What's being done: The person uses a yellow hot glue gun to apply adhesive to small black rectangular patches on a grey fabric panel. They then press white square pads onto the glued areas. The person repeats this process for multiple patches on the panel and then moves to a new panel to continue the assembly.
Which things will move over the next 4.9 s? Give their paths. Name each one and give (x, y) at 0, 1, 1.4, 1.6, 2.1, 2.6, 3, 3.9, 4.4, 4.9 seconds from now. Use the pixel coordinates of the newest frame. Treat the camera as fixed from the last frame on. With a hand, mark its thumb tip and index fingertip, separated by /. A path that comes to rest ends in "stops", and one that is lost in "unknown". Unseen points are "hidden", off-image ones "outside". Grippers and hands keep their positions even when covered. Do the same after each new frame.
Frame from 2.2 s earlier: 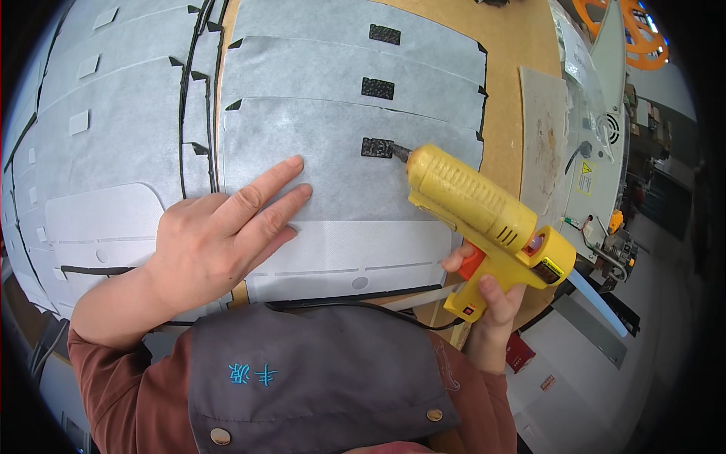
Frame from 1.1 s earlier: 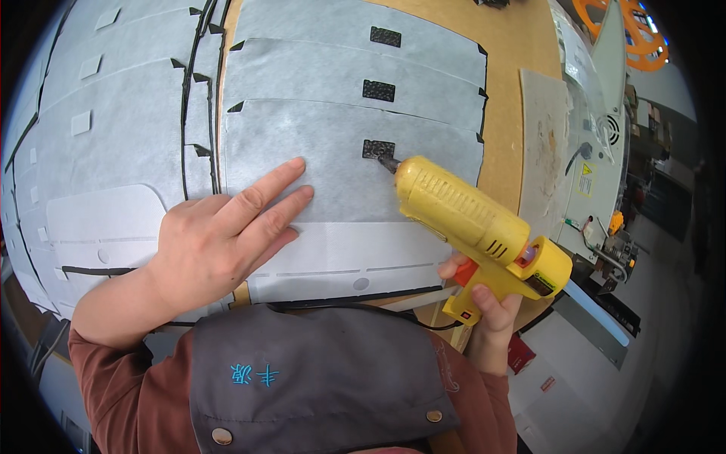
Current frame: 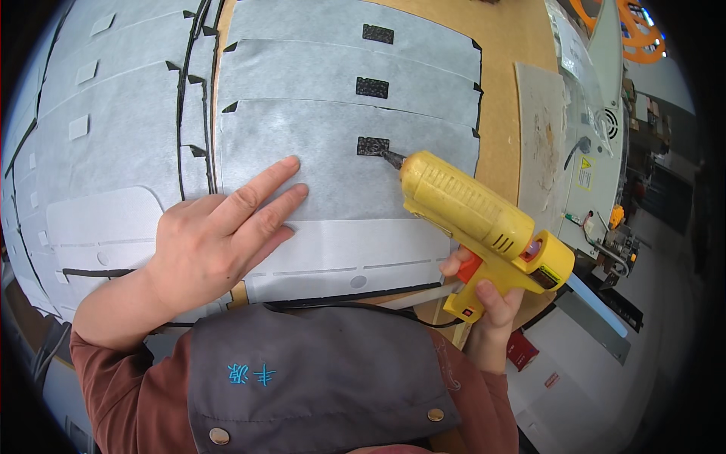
yellow hot glue gun: (488, 227) (484, 220) (482, 217) (494, 214) (550, 178) (548, 189) stops
small white pad: hidden hidden hidden hidden hidden (270, 313) (340, 328) (382, 155) (372, 137) (375, 144)
left hand: (273, 233)/(291, 192) (272, 234)/(292, 192) (270, 234)/(292, 192) (267, 231)/(287, 193) (251, 240)/(271, 167) (272, 323)/(298, 194) (322, 343)/(370, 220) (332, 164)/(315, 172) (323, 166)/(352, 146) (328, 168)/(361, 146)
right hand: (475, 286)/(479, 227) (470, 284)/(473, 224) (469, 279)/(471, 221) (500, 265)/(480, 215) (558, 205)/(543, 184) (546, 232)/(547, 229) (347, 308)/(361, 307) (394, 156)/(404, 163) (383, 139)/(395, 148) (388, 143)/(399, 146)

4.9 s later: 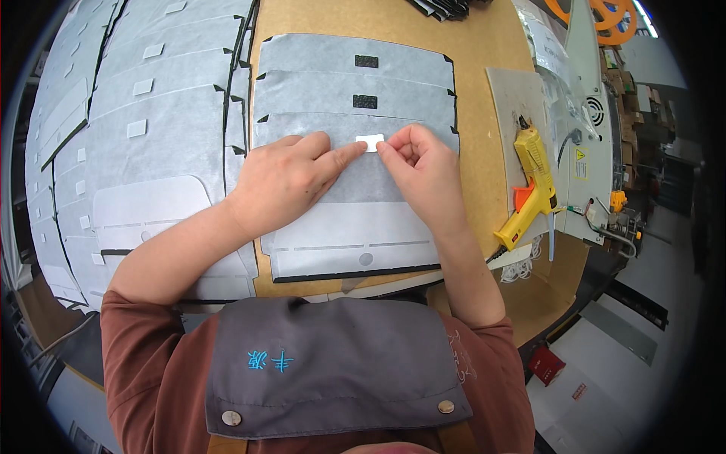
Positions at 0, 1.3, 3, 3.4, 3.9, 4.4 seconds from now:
yellow hot glue gun: (538, 178) (538, 178) (552, 181) (673, 214) (684, 159) (481, 124)
left hand: (337, 166)/(361, 147) (331, 167)/(362, 147) (329, 185)/(348, 174) (364, 321)/(359, 300) (270, 309)/(275, 294) (278, 169)/(288, 130)
right hand: (383, 145)/(393, 148) (399, 174)/(379, 149) (523, 210)/(529, 201) (662, 238)/(669, 182) (678, 200)/(672, 131) (493, 187)/(474, 134)

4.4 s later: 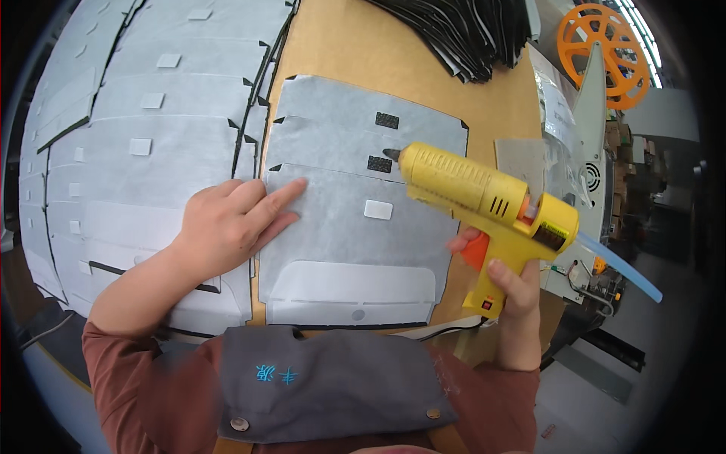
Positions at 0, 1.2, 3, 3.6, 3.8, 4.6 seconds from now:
yellow hot glue gun: (490, 208) (471, 212) (480, 217) (469, 217) (477, 221) (471, 210)
right hand: (491, 268)/(480, 211) (475, 267)/(470, 216) (483, 264)/(470, 230) (472, 268)/(464, 224) (479, 268)/(470, 230) (474, 261)/(468, 219)

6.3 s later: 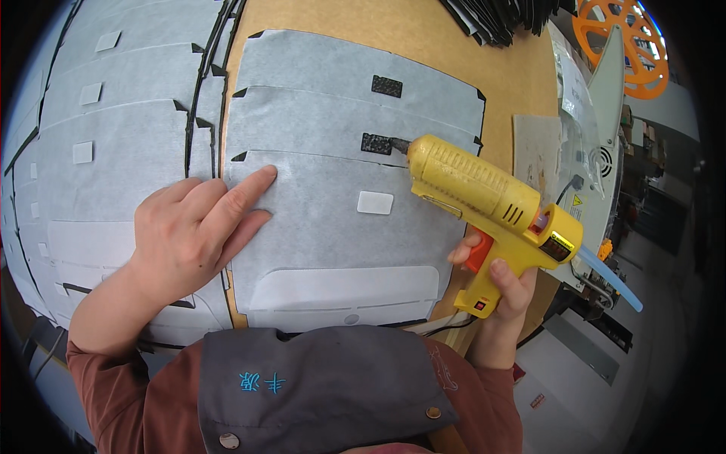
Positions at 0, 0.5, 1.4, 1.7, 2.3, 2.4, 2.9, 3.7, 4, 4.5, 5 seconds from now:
yellow hot glue gun: (497, 210) (497, 213) (484, 206) (483, 219) (494, 223) (491, 217) (497, 210) (497, 212) (492, 212) (497, 212) (500, 216)
right hand: (494, 265)/(487, 215) (495, 267)/(489, 213) (481, 265)/(477, 208) (479, 274)/(476, 218) (493, 272)/(485, 220) (491, 270)/(483, 215) (492, 265)/(488, 215) (491, 266)/(488, 214) (486, 268)/(486, 213) (491, 266)/(489, 214) (501, 269)/(484, 217)

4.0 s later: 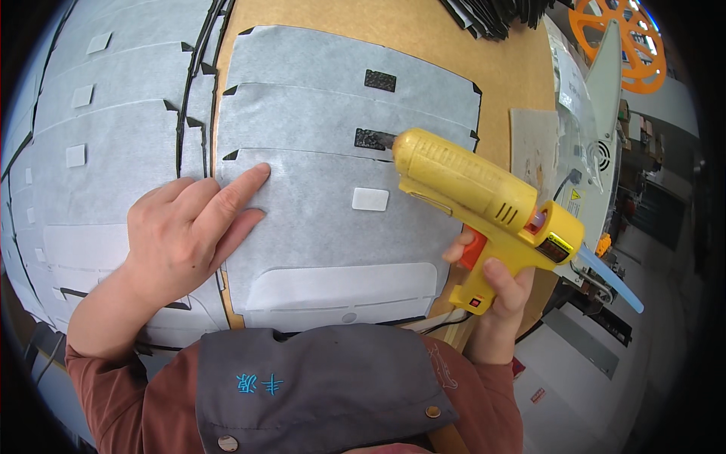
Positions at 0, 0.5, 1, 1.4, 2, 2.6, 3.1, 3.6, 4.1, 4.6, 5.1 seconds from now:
yellow hot glue gun: (490, 208) (494, 208) (497, 212) (555, 207) (532, 213) (537, 231) stops
small white pad: hidden hidden hidden hidden (277, 333) (334, 381) (353, 354) (344, 336) (378, 215) (365, 122) (370, 129)
small white pad: hidden hidden hidden hidden hidden hidden (341, 360) (336, 340) hidden hidden hidden
left hand: (243, 214)/(263, 165) (244, 214)/(264, 165) (243, 212)/(263, 165) (197, 209)/(241, 135) (277, 357)/(297, 261) (325, 400)/(363, 346) (340, 369)/(327, 361) (339, 350)/(334, 335) (314, 278)/(273, 296) (330, 141)/(340, 126) (328, 151)/(355, 131)
right hand: (484, 265)/(483, 209) (489, 263)/(487, 210) (499, 265)/(481, 213) (558, 235)/(543, 214) (527, 237)/(517, 246) (348, 382)/(344, 371) (357, 361)/(362, 353) (354, 344)/(352, 337) (397, 226)/(402, 223) (384, 130)/(392, 138) (396, 134)/(408, 132)

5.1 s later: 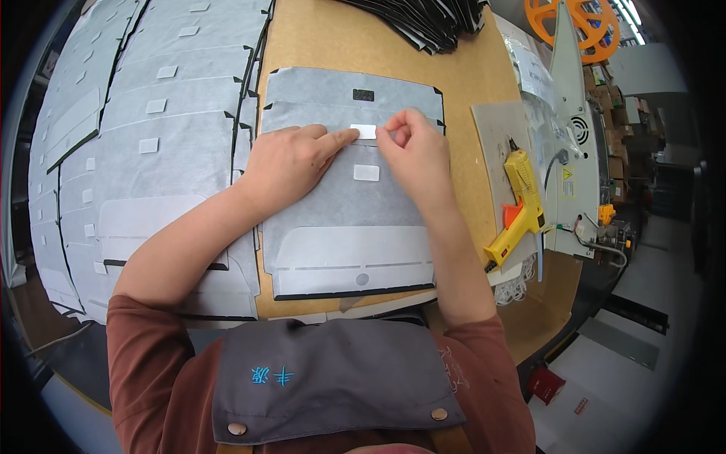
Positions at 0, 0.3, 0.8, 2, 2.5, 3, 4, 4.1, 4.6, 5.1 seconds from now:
small white pad: (366, 173) (366, 173) (366, 173) (366, 173) (366, 173) (367, 173) (363, 197) (360, 197) (360, 197) hidden
small white pad: (363, 132) (364, 131) (362, 133) (362, 130) (362, 130) (364, 131) (360, 158) stops
stack of grey fabric panels: (355, 179) (355, 179) (355, 179) (355, 179) (356, 175) (358, 180) (357, 207) stops
left hand: (336, 149)/(352, 133) (336, 150)/(357, 132) (331, 151)/(357, 129) (325, 145)/(327, 107) (295, 80)/(258, 87) (299, 86)/(259, 88) (269, 181)/(243, 189) (265, 179)/(242, 175) (287, 211)/(292, 186) (435, 194)/(442, 186)
right hand: (383, 133)/(392, 131) (397, 158)/(383, 130) (400, 161)/(373, 133) (415, 140)/(423, 110) (426, 111)/(448, 110) (424, 131)/(445, 146) (427, 160)/(441, 164) (429, 155)/(447, 148) (444, 182)/(474, 137) (500, 219)/(513, 228)

